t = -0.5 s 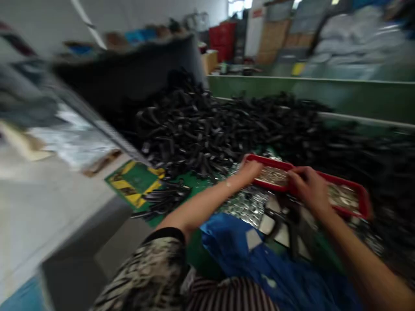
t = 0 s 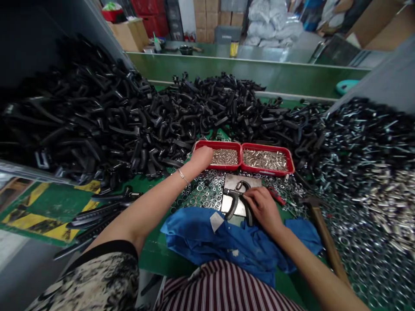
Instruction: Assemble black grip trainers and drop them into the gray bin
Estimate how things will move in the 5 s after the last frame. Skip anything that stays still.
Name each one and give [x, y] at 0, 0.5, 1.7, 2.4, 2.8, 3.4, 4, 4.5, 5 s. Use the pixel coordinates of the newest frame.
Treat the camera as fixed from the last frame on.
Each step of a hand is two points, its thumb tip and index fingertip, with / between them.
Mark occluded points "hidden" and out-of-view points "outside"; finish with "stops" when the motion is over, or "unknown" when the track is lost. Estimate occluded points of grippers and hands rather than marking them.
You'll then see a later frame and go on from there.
wooden-handled hammer: [326, 238] [326, 238] [336, 248] [267, 213] [281, 223] [284, 228] [279, 226] [292, 204] [273, 197]
left hand: [209, 155]/[209, 156] [213, 152]/[214, 154] [241, 196]/[241, 194] [212, 155]/[211, 155] [222, 157]/[224, 158] [240, 178]/[243, 178] [241, 181]/[241, 181] [243, 196]/[243, 190] [242, 199]/[242, 196]
right hand: [248, 198]/[245, 198] [244, 198]/[241, 198] [322, 225]/[321, 230] [267, 218]/[271, 226] [272, 214]/[271, 226] [279, 216]/[271, 224] [275, 215]/[266, 223] [284, 204]/[278, 206] [269, 196]/[270, 204]

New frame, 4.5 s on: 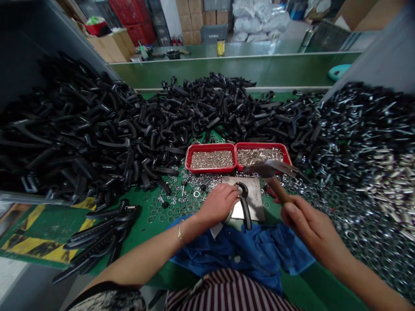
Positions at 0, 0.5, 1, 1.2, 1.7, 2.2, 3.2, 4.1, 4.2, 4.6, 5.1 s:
wooden-handled hammer: [289, 206] [269, 199] hidden hidden hidden hidden hidden hidden hidden hidden hidden
black grip trainer: [241, 201] [242, 206] [235, 205] [238, 216] [76, 243] hidden hidden hidden hidden hidden hidden
bunch of black grip trainers: [102, 235] [102, 235] [102, 235] [102, 235] [102, 235] [105, 243] [111, 243] [132, 244] [134, 244] [128, 248] [125, 248]
left hand: [240, 200]/[240, 194] [239, 204]/[240, 200] [237, 213]/[227, 208] [228, 216]/[224, 213] [69, 242]/[71, 238] [81, 238]/[87, 235] [64, 253]/[64, 271] [97, 288]/[97, 287] [82, 282]/[86, 285] [69, 283]/[104, 263] outside/[100, 255]
right hand: [281, 206]/[276, 208] [265, 199]/[268, 206] [217, 222]/[215, 211] [215, 227]/[211, 217] [107, 271]/[114, 275] [75, 236]/[79, 236] [86, 263]/[99, 252] [111, 257]/[121, 241] [110, 258]/[122, 241] [106, 265]/[112, 259] [106, 274]/[117, 247]

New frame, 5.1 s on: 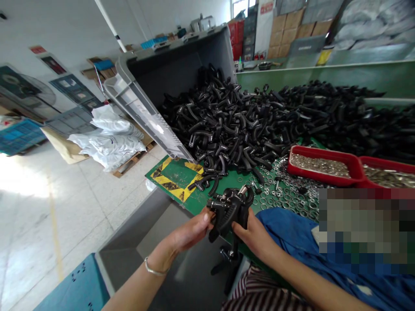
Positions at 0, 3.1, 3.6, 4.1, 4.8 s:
blue cloth: [314, 251] [314, 251] [314, 251] [314, 251] outside
right hand: [231, 220]/[233, 205] [199, 215]/[190, 212] [225, 276]/[218, 261] [222, 296]/[215, 287] [347, 277]/[323, 254]

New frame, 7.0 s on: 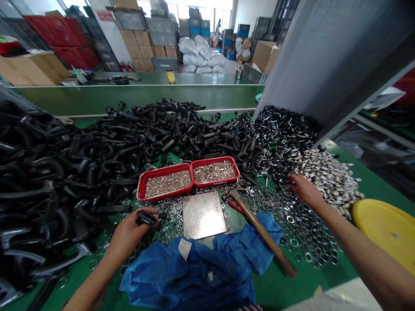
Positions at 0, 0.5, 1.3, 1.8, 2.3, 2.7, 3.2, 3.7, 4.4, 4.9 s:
blue cloth: [204, 268] [212, 268] [191, 274] stops
black grip handle: [147, 219] [198, 263] [158, 226] [189, 217] [189, 218] [187, 225] [187, 215] [196, 214] [175, 232] [188, 223]
metal spring: hidden hidden [267, 181] [205, 214] [205, 215] [202, 216] [210, 206] [206, 209] [171, 205] [182, 212]
left hand: [156, 219]/[157, 212] [207, 263]/[206, 263] [175, 222]/[178, 214] [201, 213]/[201, 209] [202, 215]/[204, 213] [200, 221]/[203, 217] [193, 221]/[191, 205] [200, 218]/[195, 207] [177, 213]/[181, 217] [189, 211]/[194, 212]
right hand: [289, 185]/[288, 181] [292, 178]/[289, 177] [270, 180]/[266, 183] [209, 209]/[211, 209] [207, 212]/[209, 208] [205, 212]/[205, 211] [208, 209]/[207, 203] [204, 211]/[204, 207] [228, 218]/[226, 219] [205, 213]/[202, 212]

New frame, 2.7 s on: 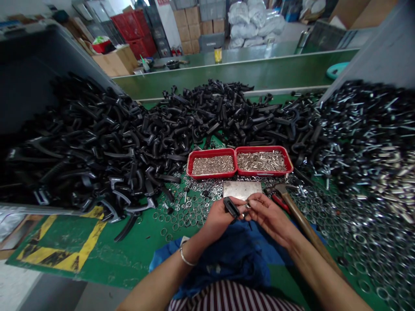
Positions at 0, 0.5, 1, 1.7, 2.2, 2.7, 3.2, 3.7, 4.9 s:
black grip handle: [231, 209] [230, 199] [239, 201] [221, 212] [235, 207] [238, 207] [240, 204] [234, 202] [239, 199]
metal spring: [248, 205] [257, 197] [253, 199] [220, 187] [230, 196] [235, 199] [238, 197] [227, 180] [239, 191]
black-knobbed adjusting screw: hidden hidden hidden hidden hidden hidden hidden [322, 166] [246, 205]
left hand: [247, 209]/[247, 205] [236, 206]/[235, 191] [243, 205]/[238, 194] [226, 196]/[227, 199] [239, 196]/[241, 198] [242, 199]/[244, 202] [244, 198]/[242, 204] [237, 180]/[236, 186] [245, 194]/[244, 198]
right hand: [252, 202]/[250, 200] [256, 199]/[253, 193] [251, 200]/[250, 196] [273, 214]/[269, 214] [253, 203]/[249, 201] [243, 214]/[248, 210] [263, 201]/[261, 205] [317, 175]/[313, 170] [250, 199]/[247, 224]

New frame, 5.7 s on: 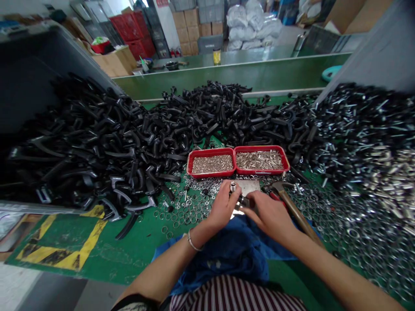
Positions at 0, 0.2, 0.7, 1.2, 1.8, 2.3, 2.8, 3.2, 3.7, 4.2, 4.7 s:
wooden-handled hammer: [303, 223] [303, 223] [303, 223] [309, 226] [312, 225] [297, 218] [283, 212] [298, 212] stops
blue cloth: [233, 251] [233, 251] [237, 258] [241, 256] stops
black grip handle: [237, 200] [236, 200] [239, 205] [239, 196] [239, 196] [241, 199] [243, 198] [245, 199] [249, 210] [262, 212] [252, 213]
black hooked grip handle: hidden hidden hidden hidden hidden hidden hidden hidden hidden [215, 132] [232, 194]
metal spring: [233, 187] [235, 194] [246, 192] [253, 193] [253, 193] [252, 194] [254, 194] [257, 193] [265, 198] [271, 194] [253, 194]
left hand: [240, 190]/[241, 193] [241, 192]/[241, 195] [249, 196]/[244, 197] [248, 160]/[248, 162] [250, 163]/[252, 163] [245, 187]/[242, 189] [249, 209]/[244, 182] [256, 214]/[242, 186] [204, 143]/[210, 143] [209, 135]/[216, 132] [239, 185]/[243, 189]
right hand: [243, 206]/[245, 210] [244, 204]/[244, 213] [246, 273]/[236, 249] [299, 231]/[289, 222] [291, 204]/[286, 209] [284, 214]/[282, 215] [278, 213]/[274, 204] [270, 201]/[266, 197] [262, 200]/[255, 200] [271, 195]/[262, 199] [254, 192]/[257, 201]

